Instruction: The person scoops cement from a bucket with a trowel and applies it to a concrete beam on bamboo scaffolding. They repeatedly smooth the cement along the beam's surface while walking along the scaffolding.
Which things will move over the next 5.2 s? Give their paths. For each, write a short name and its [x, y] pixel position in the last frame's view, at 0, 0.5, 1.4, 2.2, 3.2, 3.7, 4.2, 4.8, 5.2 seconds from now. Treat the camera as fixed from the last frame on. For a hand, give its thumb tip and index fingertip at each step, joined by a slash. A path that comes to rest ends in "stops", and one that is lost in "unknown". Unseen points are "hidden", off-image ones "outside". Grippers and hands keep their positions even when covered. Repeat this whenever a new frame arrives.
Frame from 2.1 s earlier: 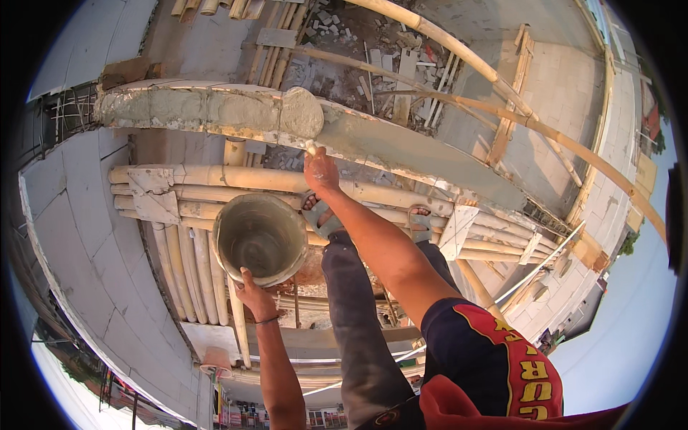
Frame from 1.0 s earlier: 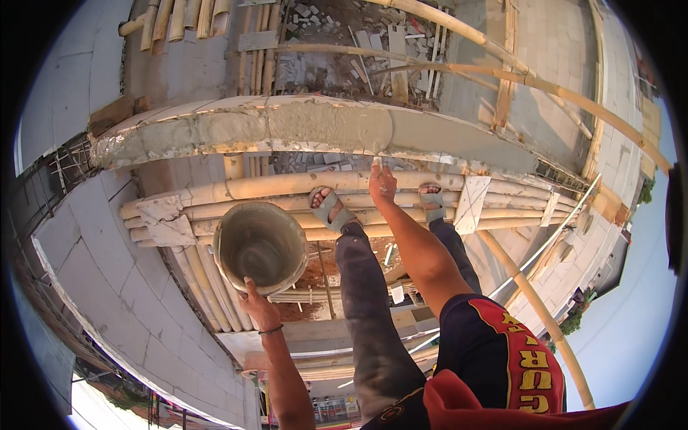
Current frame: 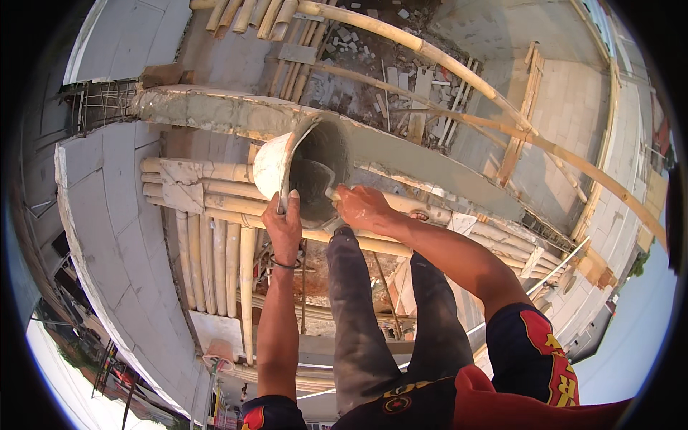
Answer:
cement trowel with wooden handle: [313, 178] [315, 196] [305, 143] [582, 300] [560, 356] [529, 345] [517, 335] [507, 329] [527, 330]
white cement bucket: [304, 172] [309, 198] [238, 269] [232, 196] [479, 190] [572, 214] [594, 266] [550, 321] [530, 332]
left hand: [294, 191]/[292, 201] [290, 204]/[285, 210] [217, 287]/[226, 287] [224, 247]/[201, 228] [525, 195]/[511, 196] [595, 221]/[586, 217] [607, 270]/[604, 268] [564, 328]/[563, 325] [538, 348]/[538, 344]
right hand: [347, 200]/[344, 186] [344, 204]/[337, 195] [337, 191]/[344, 173] [550, 335]/[555, 336] [548, 359]/[543, 361] [531, 339]/[523, 338] [524, 330]/[519, 325] [523, 319]/[524, 314] [542, 320]/[546, 315]

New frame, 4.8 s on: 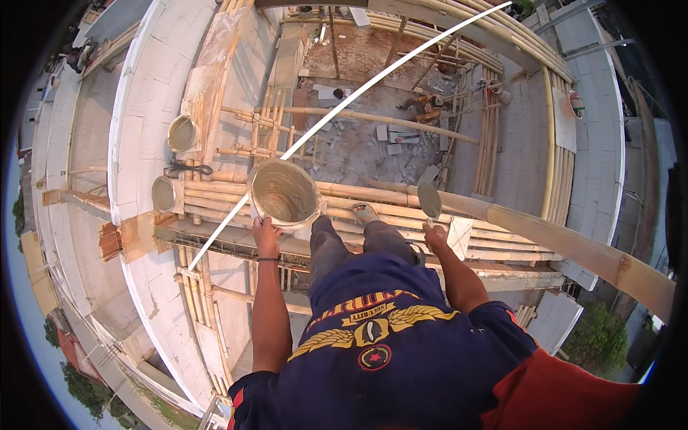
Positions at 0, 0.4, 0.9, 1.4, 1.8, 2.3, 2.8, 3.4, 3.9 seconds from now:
cement trowel with wooden handle: [429, 200] [425, 224] [435, 239] [426, 226] [418, 193] [389, 176] [253, 158] [154, 180] [183, 203]
white cement bucket: [285, 195] [332, 168] [351, 149] [354, 155] [354, 155] hidden hidden hidden hidden
left hand: [269, 217]/[269, 214] [322, 160]/[316, 162] [347, 176]/[343, 159] [336, 252]/[324, 242] [318, 258]/[311, 251] [308, 297]/[315, 298] [246, 269]/[255, 264] [298, 303]/[305, 298] [281, 238]/[291, 231]
right hand: [422, 227]/[425, 234] [412, 248]/[410, 256] [421, 262]/[418, 270] [418, 249]/[418, 257] [414, 217]/[415, 227] [395, 195]/[399, 201] [275, 171]/[286, 169] [175, 188]/[178, 181] [186, 189]/[184, 189]

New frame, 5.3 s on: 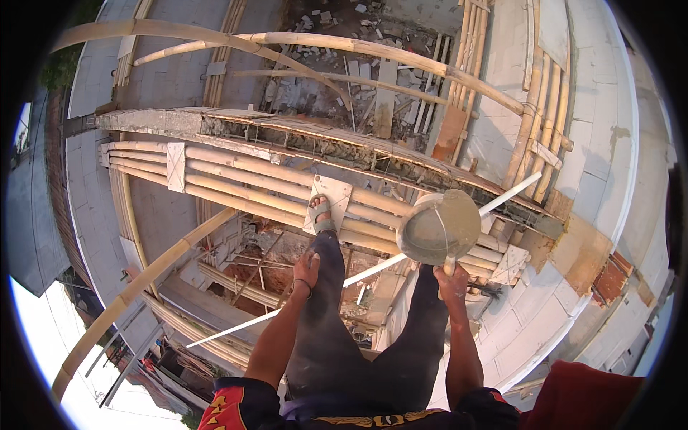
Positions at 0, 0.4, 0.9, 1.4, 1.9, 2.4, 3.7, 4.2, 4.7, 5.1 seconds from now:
cement trowel with wooden handle: [459, 223] [285, 181] [196, 171] [212, 157] [255, 169] [261, 161] [252, 154] [258, 145] [261, 156] [259, 162]
white cement bucket: [433, 230] [302, 200] [257, 170] [254, 166] [261, 169] [259, 167] [255, 158] stops
left hand: [318, 256]/[314, 254] [268, 225]/[286, 221] [234, 207]/[250, 201] [236, 185]/[248, 183] [238, 185]/[247, 184] [238, 181]/[247, 182] [235, 162]/[245, 166] stops
right hand: [437, 267]/[443, 269] [286, 231]/[294, 224] [226, 199]/[233, 189] [234, 185]/[247, 172] [280, 164]/[284, 154] [280, 152]/[285, 147] [274, 140]/[279, 138] [277, 139]/[283, 136] [281, 145]/[287, 142] [277, 149]/[282, 146]

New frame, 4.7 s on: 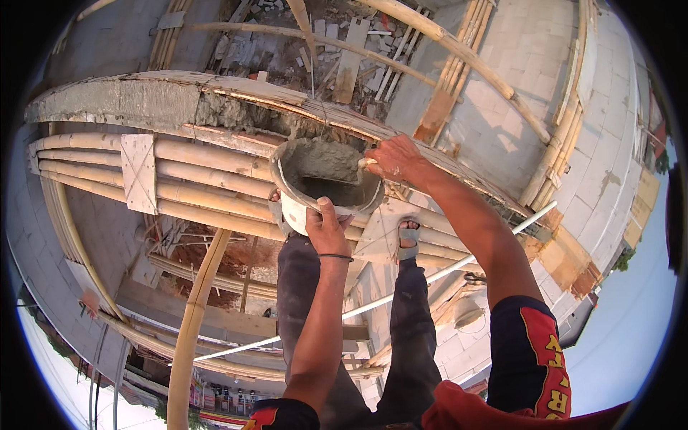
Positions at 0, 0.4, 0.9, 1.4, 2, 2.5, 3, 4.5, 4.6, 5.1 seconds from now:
cement trowel with wooden handle: [331, 177] [328, 187] [334, 168] [332, 158] [349, 157] [337, 149] [279, 154] [326, 154] [288, 130] [283, 124]
white cement bucket: [326, 184] [328, 183] [328, 184] [327, 183] [326, 186] [304, 188] [277, 178] [252, 190] [252, 194] [249, 188]
left hand: [322, 197]/[329, 202] [326, 195]/[333, 200] [327, 196]/[335, 200] [324, 199]/[332, 204] [321, 208]/[330, 214] [278, 218]/[293, 226] [260, 200]/[273, 202] [226, 222]/[226, 216] [227, 225]/[226, 218] [235, 216]/[238, 214]
right hand: [373, 168]/[377, 161] [368, 174]/[369, 167] [380, 165]/[381, 157] [377, 158]/[377, 145] [390, 155]/[393, 145] [397, 172]/[396, 155] [318, 165]/[320, 157] [371, 175]/[366, 154] [337, 155]/[334, 134] [340, 160]/[341, 144]

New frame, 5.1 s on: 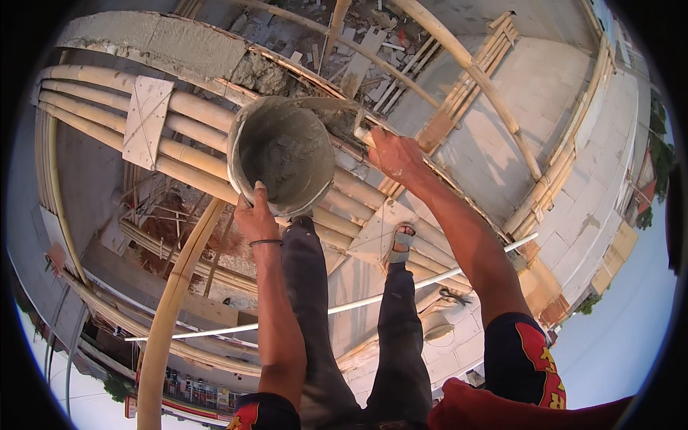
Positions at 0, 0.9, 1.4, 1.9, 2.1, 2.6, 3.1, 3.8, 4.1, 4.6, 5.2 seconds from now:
cement trowel with wooden handle: [326, 104] [303, 162] [318, 107] [310, 108] [309, 130] [327, 172] [341, 149] [359, 128] [355, 165] [378, 125] [331, 190]
white cement bucket: [281, 157] [301, 150] [250, 172] [265, 162] [274, 161] [329, 170] [274, 163] [324, 166] [338, 168] [345, 171] [332, 163]
left hand: [260, 183]/[259, 182] [275, 181]/[279, 189] [230, 195]/[236, 194] [242, 188]/[250, 187] [258, 184]/[263, 191] [304, 196]/[293, 211] [250, 188]/[257, 189] [311, 182]/[304, 201] [328, 184]/[318, 203] [338, 187]/[324, 205] [297, 188]/[297, 202]
right hand: [373, 152]/[376, 137] [359, 183]/[353, 173] [341, 155]/[344, 131] [346, 167]/[356, 154] [365, 176]/[372, 157] [369, 187]/[370, 185] [387, 204]/[390, 180] [407, 187]/[415, 170] [397, 195]/[396, 176] [404, 183]/[407, 170] [392, 224]/[384, 217]

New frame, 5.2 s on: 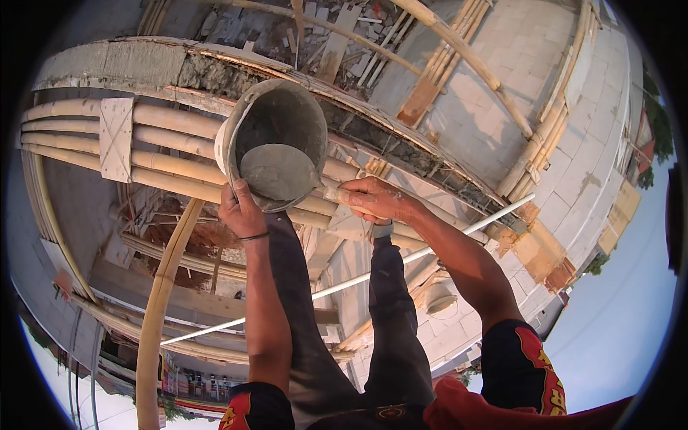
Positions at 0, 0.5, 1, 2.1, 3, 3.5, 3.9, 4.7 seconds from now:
cement trowel with wooden handle: [279, 172] [329, 135] [278, 126] [302, 159] [293, 173] [246, 80] [194, 124] [477, 270]
white cement bucket: [272, 145] [255, 151] [291, 148] [301, 149] [298, 165] [183, 189] [168, 205] [428, 205]
left hand: [238, 177]/[245, 190] [214, 181]/[230, 191] [227, 177]/[245, 180] [257, 165]/[263, 183] [255, 174]/[255, 197] [157, 227]/[170, 217] [131, 236]/[148, 231] [441, 204]/[407, 184]
right hand: [348, 199]/[341, 192] [361, 184]/[368, 169] [312, 171]/[309, 156] [346, 186]/[335, 159] [339, 192]/[332, 186] [281, 138]/[287, 117] [263, 176]/[277, 159] [422, 328]/[414, 321]

